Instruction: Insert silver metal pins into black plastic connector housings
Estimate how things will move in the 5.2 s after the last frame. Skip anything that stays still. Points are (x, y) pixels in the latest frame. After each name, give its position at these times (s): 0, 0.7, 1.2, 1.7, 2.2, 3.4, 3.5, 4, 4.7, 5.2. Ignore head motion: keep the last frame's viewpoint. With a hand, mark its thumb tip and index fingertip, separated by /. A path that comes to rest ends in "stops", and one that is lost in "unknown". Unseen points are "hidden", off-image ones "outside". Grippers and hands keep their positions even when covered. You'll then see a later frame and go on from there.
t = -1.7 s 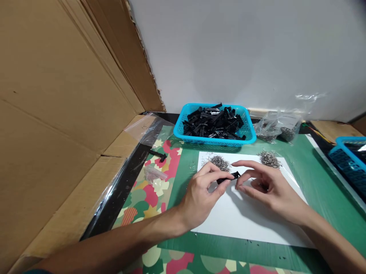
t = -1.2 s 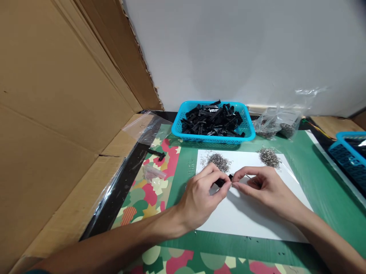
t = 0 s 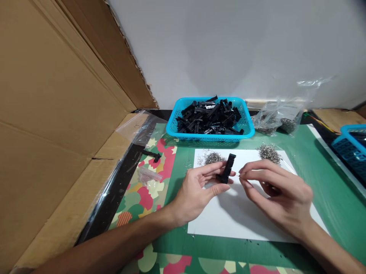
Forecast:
black plastic connector housing: (228, 168) (230, 172) (232, 169) (238, 177) (239, 188) (237, 196) (237, 196) (238, 181) (217, 158) (219, 170)
thin metal pin-pushing tool: hidden (250, 201) (255, 194) (256, 192) (267, 188) (251, 178) (249, 179) (279, 169) hidden hidden
left hand: (235, 188)/(230, 163) (234, 190)/(228, 167) (231, 181)/(235, 166) (231, 188)/(230, 172) (227, 193)/(232, 188) (232, 197)/(234, 201) (234, 197)/(233, 202) (231, 189)/(237, 180) (216, 165)/(214, 159) (209, 159)/(213, 161)
right hand: (245, 181)/(241, 185) (243, 186)/(229, 187) (248, 179)/(235, 181) (249, 179)/(237, 182) (288, 165)/(253, 187) (232, 171)/(245, 201) (230, 174)/(245, 203) (306, 143)/(274, 176) (237, 179)/(234, 184) (243, 182)/(240, 189)

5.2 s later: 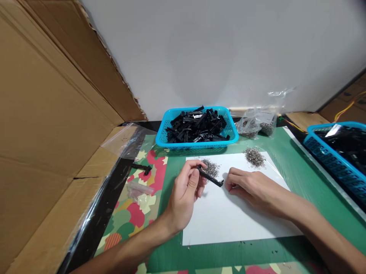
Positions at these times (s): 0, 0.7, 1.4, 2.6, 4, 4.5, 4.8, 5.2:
black plastic connector housing: (210, 177) (225, 202) (227, 206) (229, 209) (231, 212) (233, 207) (224, 191) (229, 188)
thin metal pin-pushing tool: hidden (252, 175) (246, 181) (245, 190) (250, 193) (252, 200) (250, 188) hidden
left hand: (199, 168)/(204, 169) (216, 182)/(221, 180) (218, 185)/(218, 185) (218, 190)/(216, 185) (222, 194)/(219, 189) (222, 193)/(219, 190) (222, 190)/(218, 185) (220, 189)/(218, 184)
right hand: (234, 186)/(232, 194) (231, 179)/(228, 182) (225, 185)/(220, 182) (222, 190)/(212, 185) (224, 194)/(226, 199) (230, 194)/(221, 200) (228, 194)/(219, 189) (229, 191)/(224, 184)

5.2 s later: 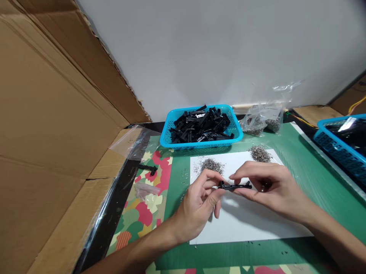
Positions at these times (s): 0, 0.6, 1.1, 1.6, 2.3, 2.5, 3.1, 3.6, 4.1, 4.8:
black plastic connector housing: (234, 186) (234, 214) (225, 205) (217, 188) (215, 191) (215, 191) (217, 197) (215, 198) (215, 200) (215, 187)
left hand: (225, 188)/(222, 183) (231, 204)/(233, 200) (223, 191)/(225, 193) (215, 178)/(216, 178) (217, 178)/(220, 177) (217, 180)/(222, 178) (230, 200)/(232, 200) (228, 199)/(230, 200) (226, 200)/(232, 204) (222, 186)/(220, 189)
right hand: (234, 190)/(229, 182) (237, 170)/(234, 172) (237, 172)/(236, 176) (236, 174)/(234, 178) (237, 175)/(237, 181) (236, 177)/(237, 184) (228, 193)/(231, 186) (226, 194)/(231, 186) (223, 191)/(229, 189) (227, 190)/(225, 195)

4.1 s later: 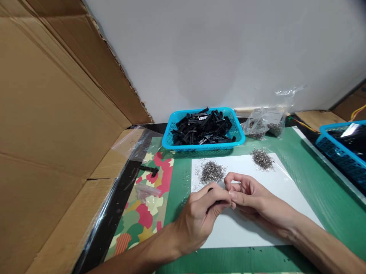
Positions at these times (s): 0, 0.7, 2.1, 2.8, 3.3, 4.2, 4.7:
black plastic connector housing: (217, 203) (217, 190) (230, 205) (226, 201) (229, 203) (238, 195) (237, 203)
thin metal pin-pushing tool: hidden hidden hidden hidden hidden (256, 171) (246, 185)
left hand: (228, 204)/(234, 208) (225, 190)/(222, 193) (227, 193)/(229, 188) (225, 188)/(226, 183) (227, 188)/(231, 185) (228, 201)/(232, 192) (231, 205)/(233, 205)
right hand: (226, 194)/(231, 193) (229, 193)/(228, 199) (231, 193)/(238, 199) (233, 188)/(229, 186) (234, 185)/(229, 186) (251, 172)/(240, 167) (238, 178)/(245, 197)

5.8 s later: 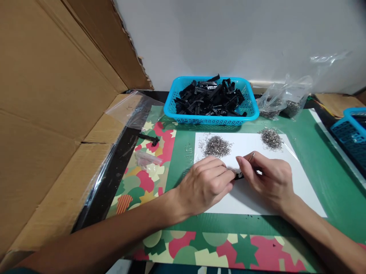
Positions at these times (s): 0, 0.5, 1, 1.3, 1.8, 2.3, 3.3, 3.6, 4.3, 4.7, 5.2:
black plastic connector housing: (238, 177) (237, 176) (240, 170) (239, 167) (239, 167) (238, 167) (233, 164) (235, 164) (237, 156) (229, 161) (234, 169)
thin metal pin-pushing tool: (247, 165) (247, 163) hidden hidden hidden hidden hidden hidden hidden (254, 159) (255, 153)
left hand: (233, 179)/(230, 182) (231, 179)/(233, 180) (230, 174)/(233, 172) (228, 171)/(234, 169) (227, 173)/(234, 171) (226, 171)/(233, 171) (225, 168)/(231, 167) (226, 169)/(236, 168) (224, 168)/(242, 169) (233, 175)/(235, 171) (239, 182)/(234, 175)
right hand: (240, 158)/(246, 174) (239, 160)/(244, 176) (282, 123)/(285, 144) (262, 141)/(261, 144) (259, 148)/(260, 154) (262, 150)/(262, 156) (257, 163)/(259, 166) (256, 166)/(257, 167) (253, 162)/(257, 170) (241, 162)/(244, 171) (245, 161)/(250, 167)

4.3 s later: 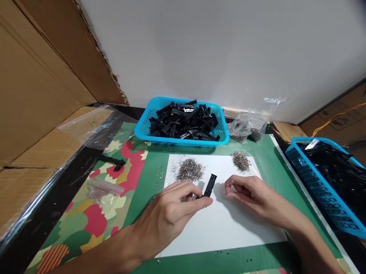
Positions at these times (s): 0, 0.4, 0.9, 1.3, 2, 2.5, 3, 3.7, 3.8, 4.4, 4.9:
black plastic connector housing: (210, 186) (202, 192) (208, 201) (209, 204) (209, 205) stops
thin metal pin-pushing tool: hidden (226, 190) (229, 181) (228, 185) (227, 187) (227, 186) (228, 187) (229, 189) (228, 189) (233, 186) (245, 192)
left hand: (197, 201)/(215, 202) (205, 210)/(208, 205) (211, 217)/(207, 208) (213, 222)/(206, 215) (214, 224)/(207, 214) (213, 227)/(208, 212) (214, 229)/(208, 214) (216, 228)/(207, 214) (215, 227)/(206, 214) (213, 223)/(208, 213) (213, 224)/(208, 212)
right hand: (226, 192)/(230, 200) (213, 195)/(217, 204) (219, 190)/(224, 196) (217, 192)/(224, 197) (216, 195)/(224, 201) (216, 195)/(226, 202) (216, 197)/(226, 203) (218, 196)/(224, 202) (217, 196)/(224, 202) (219, 191)/(223, 197) (234, 177)/(228, 194)

